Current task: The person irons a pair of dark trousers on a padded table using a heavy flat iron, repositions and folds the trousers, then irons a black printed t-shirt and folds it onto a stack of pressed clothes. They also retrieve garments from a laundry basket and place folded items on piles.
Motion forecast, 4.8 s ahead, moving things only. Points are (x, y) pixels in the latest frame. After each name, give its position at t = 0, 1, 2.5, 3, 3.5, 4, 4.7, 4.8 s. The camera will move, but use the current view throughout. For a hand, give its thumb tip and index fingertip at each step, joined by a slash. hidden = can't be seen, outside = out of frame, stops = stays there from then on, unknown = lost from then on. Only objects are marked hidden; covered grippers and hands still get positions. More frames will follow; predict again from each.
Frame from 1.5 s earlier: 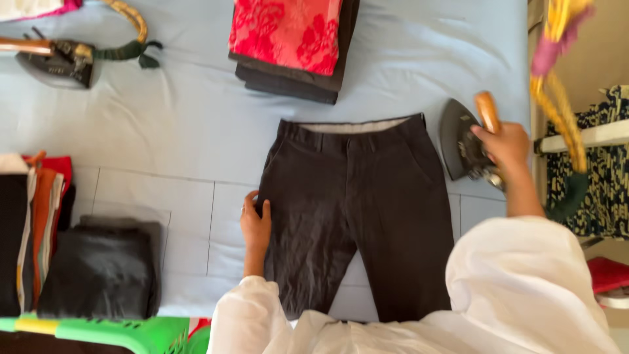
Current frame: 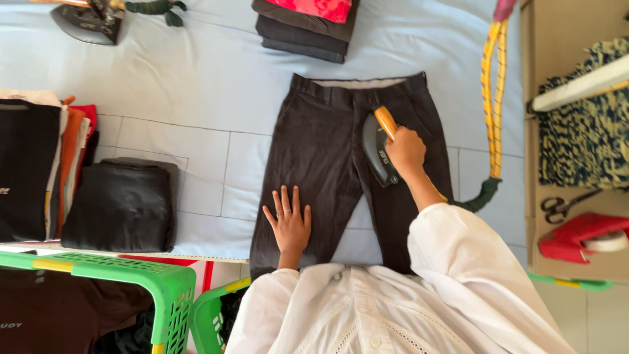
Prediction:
dark trousers: (349, 162) (349, 162) (349, 162) (349, 162) (349, 162) (346, 171) (336, 178) (335, 179)
black flat iron with wooden handle: (381, 148) (413, 193) (399, 214) (392, 158) (343, 227) (288, 215) (323, 229) (322, 224)
left hand: (307, 205)/(295, 185) (372, 207)/(375, 183) (353, 202)/(362, 181) (331, 210)/(338, 193) (259, 228)/(247, 222) (262, 249)/(254, 251) (254, 251)/(254, 254) (263, 243)/(256, 246)
right hand: (388, 136)/(395, 135) (425, 190)/(436, 189) (404, 218)/(416, 213) (397, 153)/(404, 139) (354, 236)/(345, 220) (289, 212)/(294, 204) (328, 233)/(331, 218) (325, 226)/(330, 213)

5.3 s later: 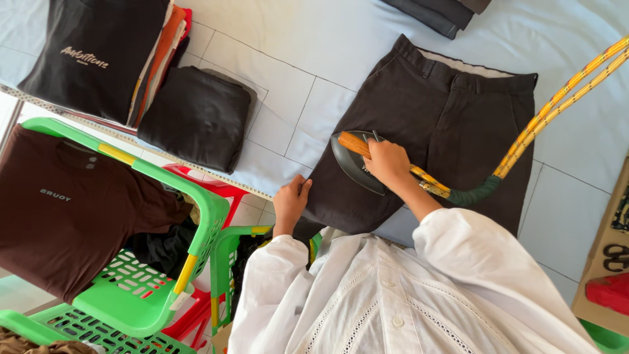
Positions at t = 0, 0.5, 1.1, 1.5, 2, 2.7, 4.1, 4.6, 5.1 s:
black flat iron with wooden handle: (359, 159) (357, 179) (359, 133) (363, 141) (375, 96) (369, 146) (426, 94) (447, 128) (460, 174)
left hand: (310, 180)/(304, 186) (320, 185)/(313, 175) (336, 183)/(328, 166) (342, 171)/(326, 157) (343, 176)/(324, 159) (304, 180)/(292, 172) (326, 173)/(315, 158) (321, 177)/(311, 162) (319, 173)/(307, 158)
right hand: (365, 156)/(373, 150) (360, 183)/(368, 176) (366, 131)/(374, 121) (370, 145)/(375, 132) (378, 94)/(386, 80) (373, 162)/(372, 156) (434, 91)/(442, 87) (454, 128)/(466, 121) (468, 177)/(475, 177)

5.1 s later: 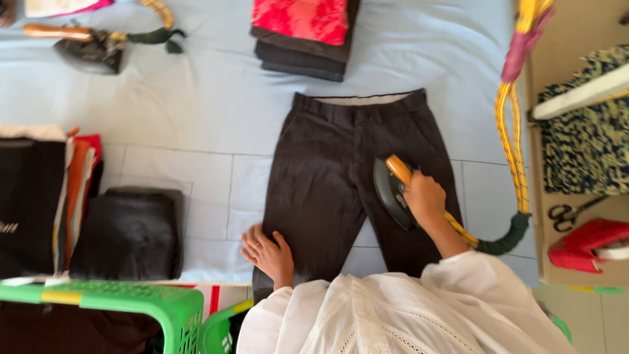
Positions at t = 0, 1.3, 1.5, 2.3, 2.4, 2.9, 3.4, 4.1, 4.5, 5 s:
dark trousers: (354, 179) (354, 179) (355, 182) (349, 194) (348, 205) (330, 246) (340, 284) outside (352, 344) (448, 279)
black flat iron with wooden handle: (396, 190) (464, 76) (459, 88) stops
left hand: (276, 230)/(259, 221) (308, 163)/(292, 144) (291, 140)/(267, 127) (331, 134)/(328, 131) (332, 134)/(330, 131) (324, 158)/(318, 151) (346, 203)/(317, 181) (352, 246)/(313, 237) (312, 292)/(294, 282) (278, 282)/(272, 267)
right hand: (409, 185)/(416, 182) (432, 106)/(433, 88) (408, 132)/(428, 117) (346, 166)/(350, 148) (346, 166)/(350, 148) (335, 185)/(335, 166) (348, 167)/(349, 144) (353, 227)/(345, 228) (384, 278)/(379, 287) (529, 247)/(572, 225)

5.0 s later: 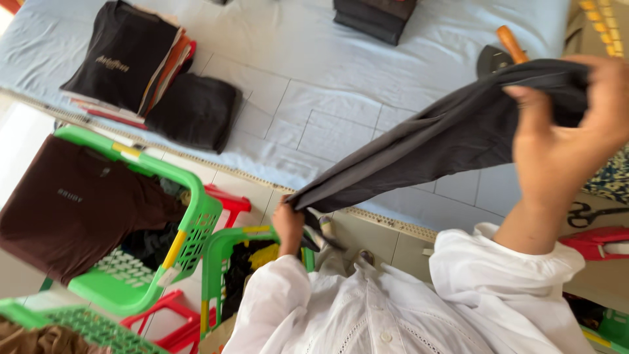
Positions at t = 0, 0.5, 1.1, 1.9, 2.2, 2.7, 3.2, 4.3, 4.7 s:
dark trousers: (452, 133) (476, 167) (415, 183) (388, 177) (388, 172) (390, 171) (390, 172) (391, 176) (389, 178)
left hand: (297, 209)/(296, 195) (272, 185)/(268, 179) (255, 143)/(254, 142) (286, 155)/(261, 164) (273, 149)/(247, 151) (257, 132)/(248, 137) (268, 133)/(259, 123) (261, 137)/(249, 129) (259, 145)/(244, 140)
right hand: (524, 100)/(561, 78) outside (609, 188)/outside (527, 211)/(518, 231) (523, 208)/(536, 247) (532, 222)/(552, 229) (514, 189)/(527, 179) (428, 156)/(435, 155) (418, 153)/(425, 150)

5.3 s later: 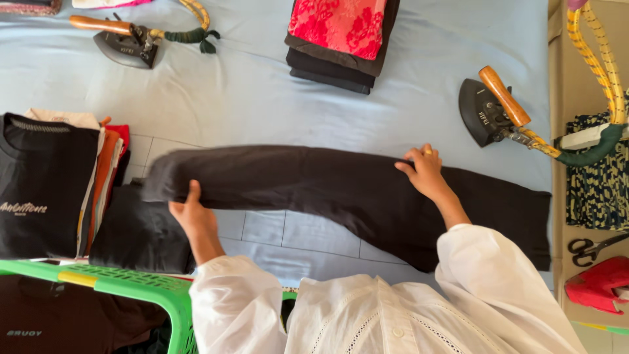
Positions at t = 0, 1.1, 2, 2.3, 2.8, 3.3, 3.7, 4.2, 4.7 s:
dark trousers: (359, 192) (352, 193) (420, 209) (416, 208) (411, 210) (416, 211) (414, 212) (423, 211) (423, 211)
left hand: (197, 179)/(183, 173) (176, 140)/(163, 127) (379, 240)/(387, 201) (333, 228)/(346, 197) (322, 219)/(346, 201) (313, 224)/(341, 204) (314, 226)/(342, 202) (344, 242)/(367, 213) (355, 245)/(356, 217)
right hand: (395, 164)/(404, 158) (403, 267)/(399, 256) (469, 204)/(454, 195) (455, 202)/(471, 181) (484, 207)/(495, 190) (483, 202)/(497, 183) (487, 199)/(502, 178) (454, 211)/(468, 188) (444, 230)/(453, 208)

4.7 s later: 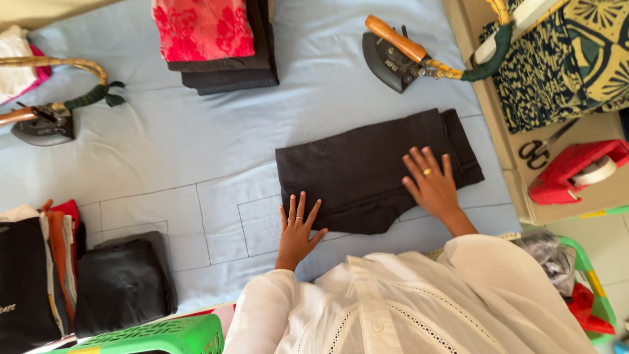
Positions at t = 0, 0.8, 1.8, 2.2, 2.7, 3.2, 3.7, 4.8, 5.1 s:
dark trousers: (374, 171) (377, 166) (379, 157) (379, 157) (378, 156) (388, 156) (422, 154) (378, 168) (375, 173)
left hand: (326, 227)/(317, 201) (316, 217)/(320, 211) (344, 208)/(346, 184) (328, 197)/(323, 177) (305, 195)/(284, 190) (339, 191)/(315, 171) (385, 122)/(375, 97) (354, 198)/(342, 189) (350, 192)/(334, 187)
right hand: (402, 182)/(403, 158) (407, 198)/(408, 195) (358, 208)/(357, 179) (358, 207)/(358, 177) (357, 205)/(359, 174) (358, 202)/(367, 175) (406, 178)/(406, 172) (407, 176)/(411, 164) (411, 168)/(419, 169)

